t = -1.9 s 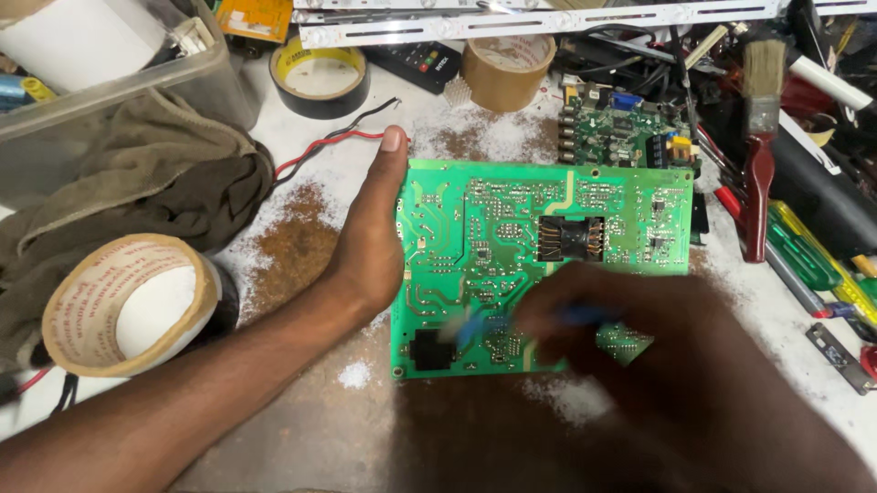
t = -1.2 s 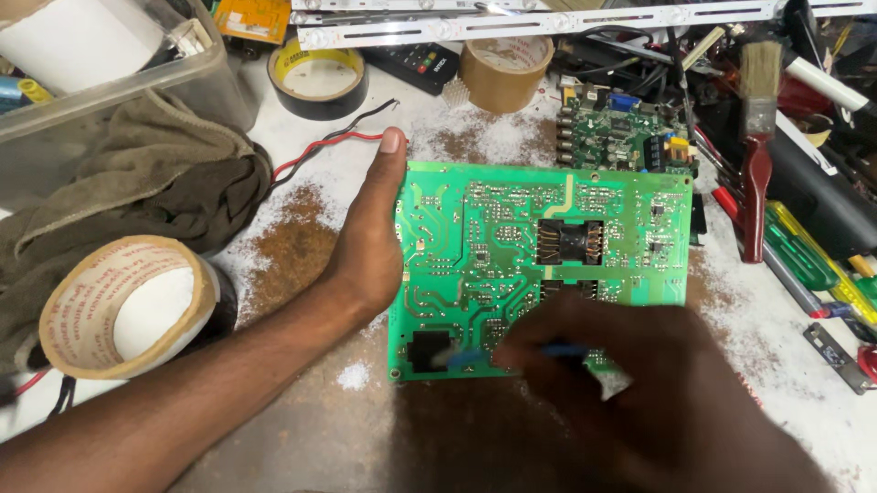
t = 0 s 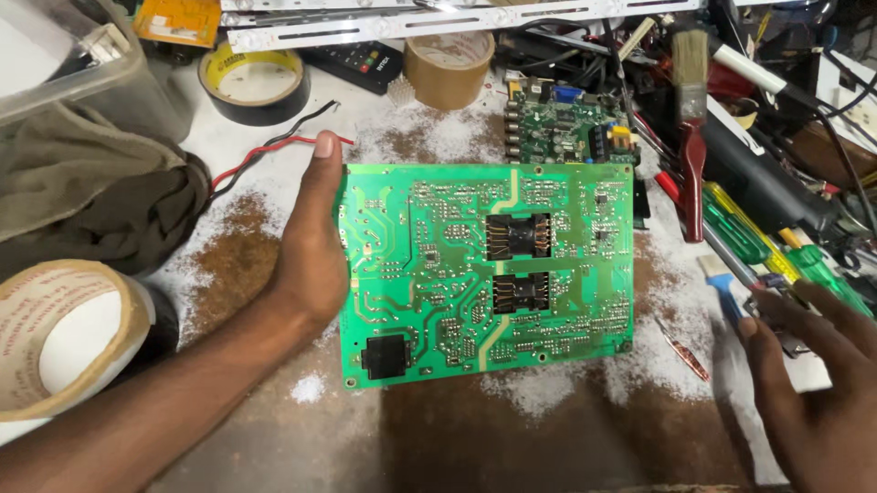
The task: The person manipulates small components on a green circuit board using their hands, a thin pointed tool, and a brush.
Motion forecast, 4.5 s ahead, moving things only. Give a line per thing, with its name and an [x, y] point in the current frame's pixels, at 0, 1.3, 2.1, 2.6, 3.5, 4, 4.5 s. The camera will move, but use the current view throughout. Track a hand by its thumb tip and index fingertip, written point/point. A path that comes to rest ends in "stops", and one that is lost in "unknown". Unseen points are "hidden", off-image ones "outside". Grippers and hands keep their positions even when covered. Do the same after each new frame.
large green circuit board: [488, 271] [508, 275] stops
thin pointed copper-coloured blade: [687, 356] hidden [467, 308] [469, 302] stops
right hand: [753, 333]/[761, 314] [461, 304]/[463, 282] [438, 310]/[438, 293] [442, 300]/[443, 284] [440, 306]/[436, 290] [443, 302]/[442, 287] [447, 298]/[444, 285]

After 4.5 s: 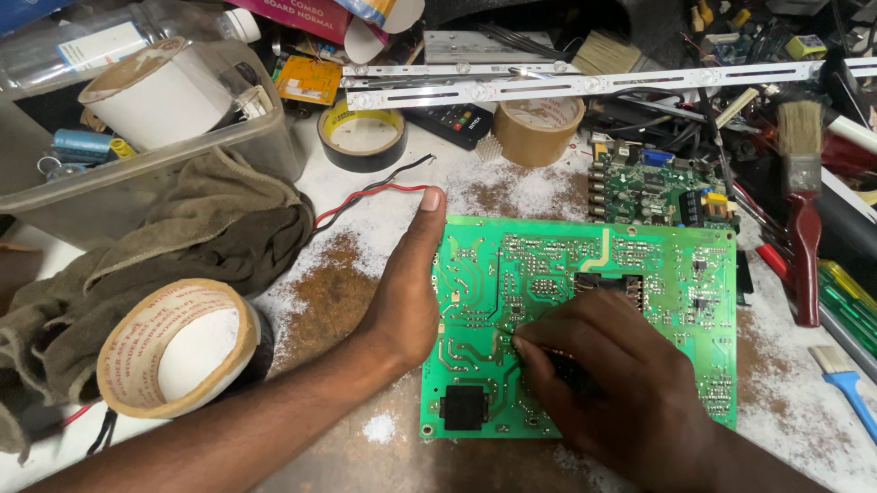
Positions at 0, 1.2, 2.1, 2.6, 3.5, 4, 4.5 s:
thin pointed copper-coloured blade: [552, 352] [549, 358] [553, 357] [551, 356] [544, 373] [550, 372] [555, 371]
left hand: [424, 201]/[446, 195] [421, 204]/[456, 193] [425, 205]/[449, 196] [424, 204]/[466, 198] [425, 203]/[449, 192] stops
right hand: [527, 348]/[528, 336] [520, 355]/[526, 343] [526, 355]/[530, 337] [526, 354]/[526, 336] [521, 372]/[521, 352] [524, 367]/[524, 349] [526, 367]/[527, 349]

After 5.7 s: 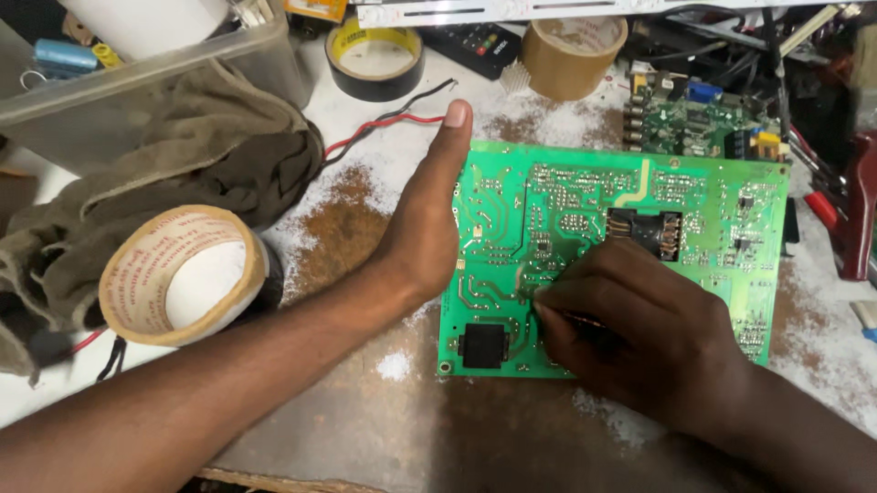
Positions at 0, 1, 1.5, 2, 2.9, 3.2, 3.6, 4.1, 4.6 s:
thin pointed copper-coloured blade: [581, 318] [574, 307] [576, 307] [575, 307] [575, 326] [574, 337] [574, 319] [576, 337] [584, 329]

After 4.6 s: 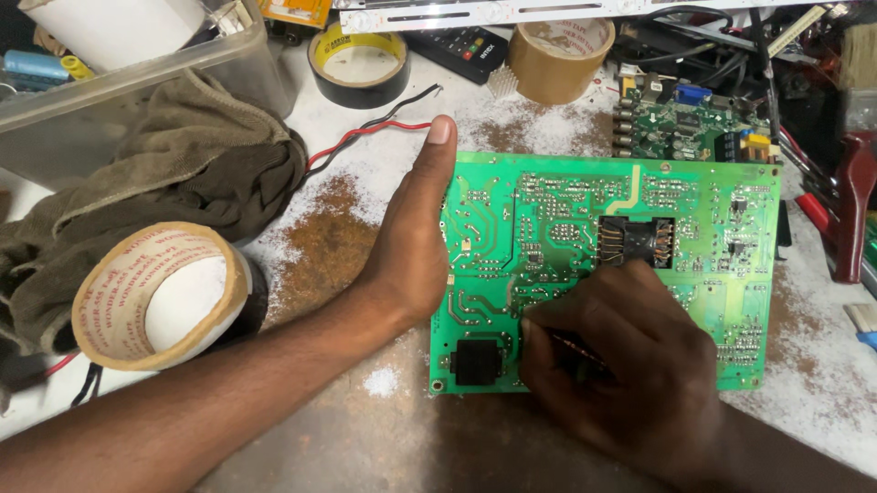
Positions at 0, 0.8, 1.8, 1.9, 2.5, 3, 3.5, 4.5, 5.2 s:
small blue-handled brush: [867, 336] [867, 336] [867, 336] [867, 336] [867, 336] [867, 336] [867, 336] [867, 336] [771, 306]
thin pointed copper-coloured blade: [573, 346] [566, 345] [570, 336] [567, 345] [568, 345] [577, 348] [590, 304] [795, 290] [791, 318]
left hand: [430, 135]/[449, 128] [422, 136]/[465, 126] [424, 132]/[478, 130] [427, 130]/[483, 133] [432, 137]/[456, 119] [432, 136]/[450, 131] [433, 129]/[494, 142] [421, 131]/[471, 129] [420, 141]/[439, 123]
right hand: [530, 328]/[540, 319] [526, 331]/[539, 327] [532, 326]/[542, 325] [528, 330]/[539, 324] [527, 331]/[537, 322] [534, 323]/[544, 321] [553, 290]/[562, 284] [776, 251]/[776, 249] [762, 256]/[767, 232]

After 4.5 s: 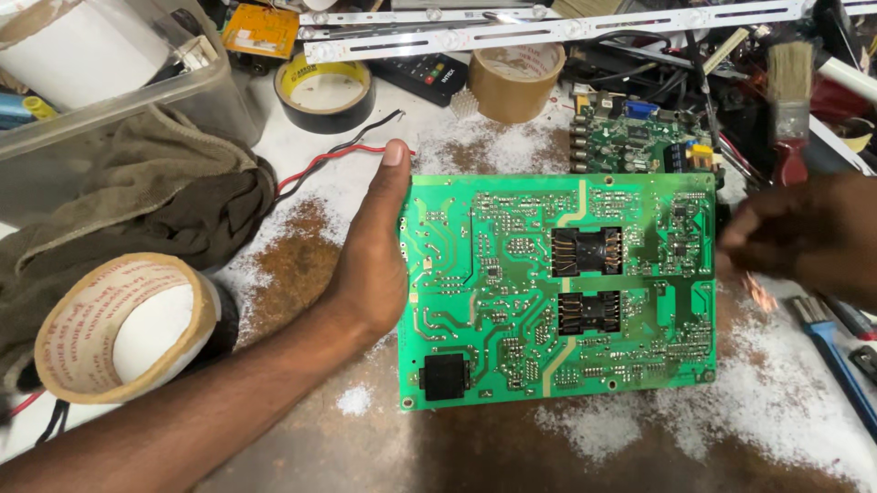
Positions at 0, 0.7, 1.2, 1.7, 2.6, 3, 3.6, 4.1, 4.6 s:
large green circuit board: [560, 286] [564, 287] [568, 292] [567, 291] [564, 290] [568, 292] [562, 292] [547, 250] [554, 255]
small blue-handled brush: [830, 349] [713, 313] [641, 291] [562, 321] [575, 343] [555, 349] [712, 268] [871, 167] [862, 194]
thin pointed copper-coloured blade: [755, 289] [744, 318] stops
left hand: [388, 157]/[440, 151] [389, 165]/[409, 145] [393, 163]/[417, 156] [397, 163]/[416, 157] [396, 161]/[419, 156] [400, 162]/[425, 156] [393, 163]/[417, 155] [355, 159]/[374, 145] [382, 169]/[395, 150]
right hand: [736, 253]/[736, 251] [716, 261]/[719, 238] [600, 363]/[593, 306] [563, 343]/[539, 311] [571, 354]/[542, 343] [537, 346]/[531, 355] [672, 261]/[653, 256] [770, 149]/[743, 174] [739, 209]/[748, 204]

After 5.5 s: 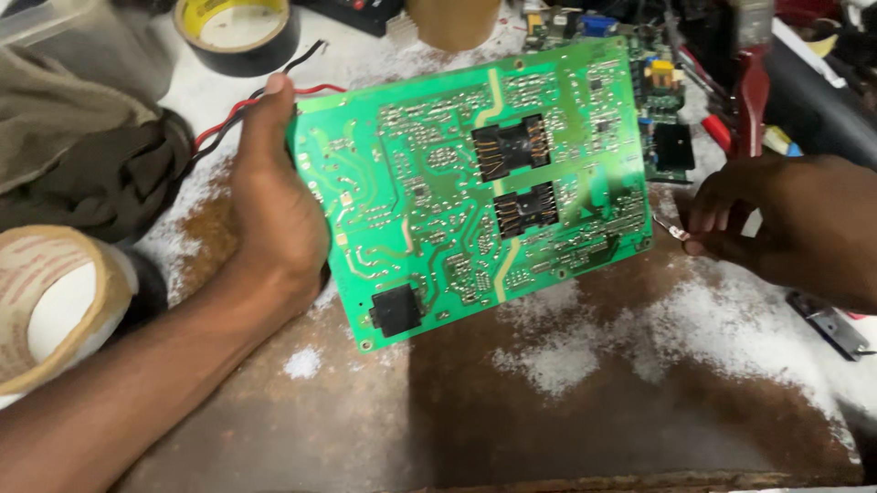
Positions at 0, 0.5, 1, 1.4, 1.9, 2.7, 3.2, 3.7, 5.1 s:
large green circuit board: [480, 186] [483, 181] [500, 190] [505, 196] stops
thin pointed copper-coloured blade: [678, 234] hidden [266, 220] [329, 217] [342, 235] [361, 233] [386, 239] [404, 246] [376, 177]
left hand: [268, 87]/[320, 102] [264, 79]/[322, 99] [286, 96]/[331, 80] [291, 103]/[330, 82] [291, 100]/[333, 86] [293, 102]/[342, 97] [298, 102]/[347, 99] stops
right hand: [712, 253]/[716, 240] [579, 243]/[589, 209] [456, 259]/[464, 233] [470, 262]/[474, 236] [449, 258]/[444, 235] [443, 270]/[436, 242] [446, 270]/[452, 253] [445, 276]/[448, 263] [492, 261]/[469, 227]

